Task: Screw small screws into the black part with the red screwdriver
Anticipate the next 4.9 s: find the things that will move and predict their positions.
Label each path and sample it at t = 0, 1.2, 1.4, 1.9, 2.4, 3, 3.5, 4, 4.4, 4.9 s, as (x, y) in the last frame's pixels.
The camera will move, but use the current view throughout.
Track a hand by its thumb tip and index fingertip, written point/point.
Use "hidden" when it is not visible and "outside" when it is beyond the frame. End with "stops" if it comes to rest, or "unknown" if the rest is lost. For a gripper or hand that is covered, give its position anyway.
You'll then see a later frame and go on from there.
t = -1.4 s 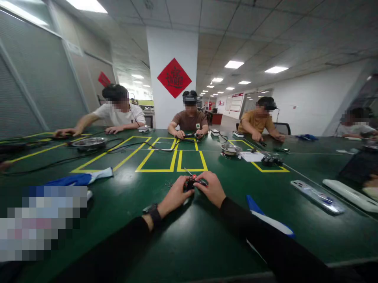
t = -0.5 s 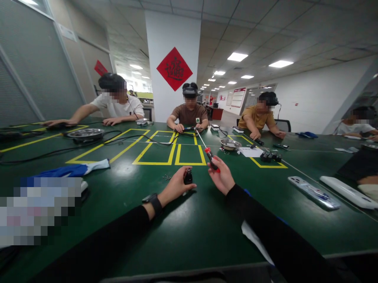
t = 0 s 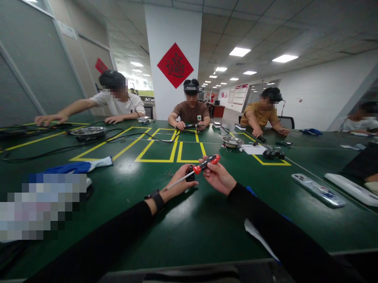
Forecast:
red and black screwdriver: (197, 169) (217, 165) (214, 167) (215, 166) (216, 165) (215, 165) (215, 167) (212, 159) (215, 160) (217, 163)
left hand: (198, 183)/(196, 167) (195, 180)/(196, 172) (195, 180)/(196, 173) (196, 180)/(197, 173) (196, 177)/(197, 174) (196, 178)/(198, 172) (195, 177)/(198, 172) (195, 177)/(197, 171) (195, 176)/(197, 172) (195, 177)/(197, 174)
right hand: (208, 165)/(206, 158) (210, 168)/(209, 167) (206, 171)/(205, 168) (206, 170)/(205, 168) (208, 168)/(206, 165) (206, 171)/(204, 167) (205, 172)/(203, 167) (210, 164)/(206, 156) (207, 165)/(210, 158) (206, 166)/(211, 161)

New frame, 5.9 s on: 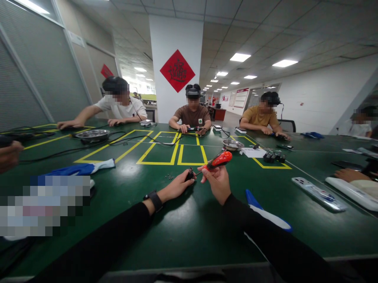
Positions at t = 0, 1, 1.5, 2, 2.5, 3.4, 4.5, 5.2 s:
red and black screwdriver: (213, 164) (210, 162) (212, 163) (213, 163) (214, 165) (219, 169) (214, 164) (214, 161)

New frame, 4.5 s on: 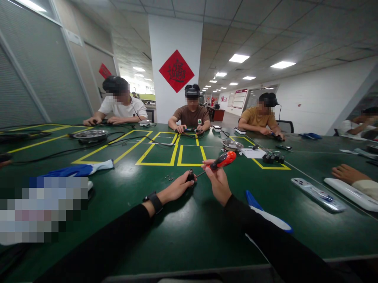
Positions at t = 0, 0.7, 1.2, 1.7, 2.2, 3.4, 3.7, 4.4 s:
red and black screwdriver: (216, 164) (215, 162) (217, 164) (217, 163) (217, 163) (224, 169) (219, 169) (204, 169)
left hand: (194, 181)/(197, 177) (193, 181)/(197, 178) (194, 182)/(197, 177) (195, 184)/(197, 178) (195, 182)/(198, 176) (166, 164)/(163, 170) (170, 173)/(164, 175) (175, 167)/(169, 172)
right hand: (208, 168)/(207, 163) (207, 168)/(212, 162) (208, 168)/(206, 163) (209, 168)/(206, 164) (209, 168)/(207, 165) (215, 166)/(218, 165) (211, 167)/(214, 166) (208, 168)/(206, 167)

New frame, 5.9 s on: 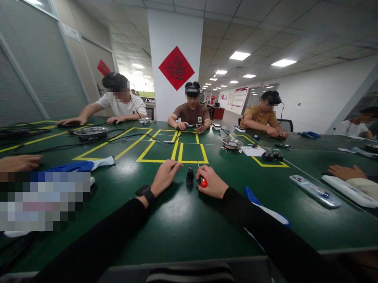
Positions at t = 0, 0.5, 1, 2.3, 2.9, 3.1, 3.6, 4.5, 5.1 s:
red and black screwdriver: (202, 179) (200, 170) (211, 174) (197, 170) (197, 171) (200, 172) (211, 153) (212, 166) (209, 164)
left hand: (180, 164)/(183, 167) (194, 183)/(191, 186) (194, 184)/(192, 186) (195, 182)/(193, 178) (195, 183)/(191, 178) (194, 183)/(191, 176) (196, 180)/(195, 168) (200, 183)/(197, 166) (196, 181)/(194, 169)
right hand: (202, 186)/(199, 181) (193, 183)/(195, 183) (195, 183)/(195, 183) (195, 177)/(196, 179) (195, 179)/(197, 181) (199, 175)/(201, 172) (214, 158)/(216, 156) (212, 159)/(207, 158) (212, 159)/(208, 161)

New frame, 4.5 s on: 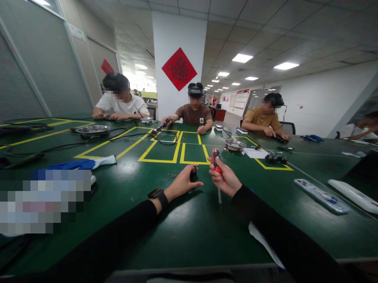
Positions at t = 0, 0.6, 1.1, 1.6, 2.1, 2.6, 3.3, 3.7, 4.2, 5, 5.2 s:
red and black screwdriver: (217, 167) (214, 165) (222, 164) (221, 167) (220, 166) (221, 166) (220, 161) (220, 160) (222, 162) (223, 161) (224, 164)
left hand: (203, 184)/(200, 167) (199, 183)/(197, 169) (199, 181)/(199, 174) (199, 181)/(198, 175) (199, 181)/(198, 174) (197, 180)/(199, 174) stops
right hand: (216, 159)/(211, 159) (217, 160)/(212, 162) (215, 168)/(213, 162) (211, 171)/(208, 167) (212, 171)/(210, 165) (213, 170)/(211, 164) (214, 168)/(214, 158) (213, 169)/(213, 158) (215, 166)/(215, 160) (214, 166)/(218, 155) (213, 166)/(219, 163)

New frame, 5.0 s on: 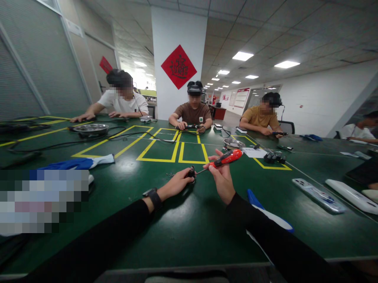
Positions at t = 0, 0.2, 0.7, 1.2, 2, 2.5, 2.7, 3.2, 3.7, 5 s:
red and black screwdriver: (220, 161) (222, 164) (220, 160) (222, 162) (220, 162) (220, 168) (222, 164) (221, 169) (221, 162) (223, 162)
right hand: (212, 166)/(216, 155) (211, 166)/(217, 163) (216, 163)/(218, 156) (217, 164)/(219, 160) (209, 167)/(215, 162) (207, 170)/(210, 158) (212, 165)/(216, 155) (209, 169)/(215, 167) (213, 166)/(213, 158) (215, 162)/(218, 157)

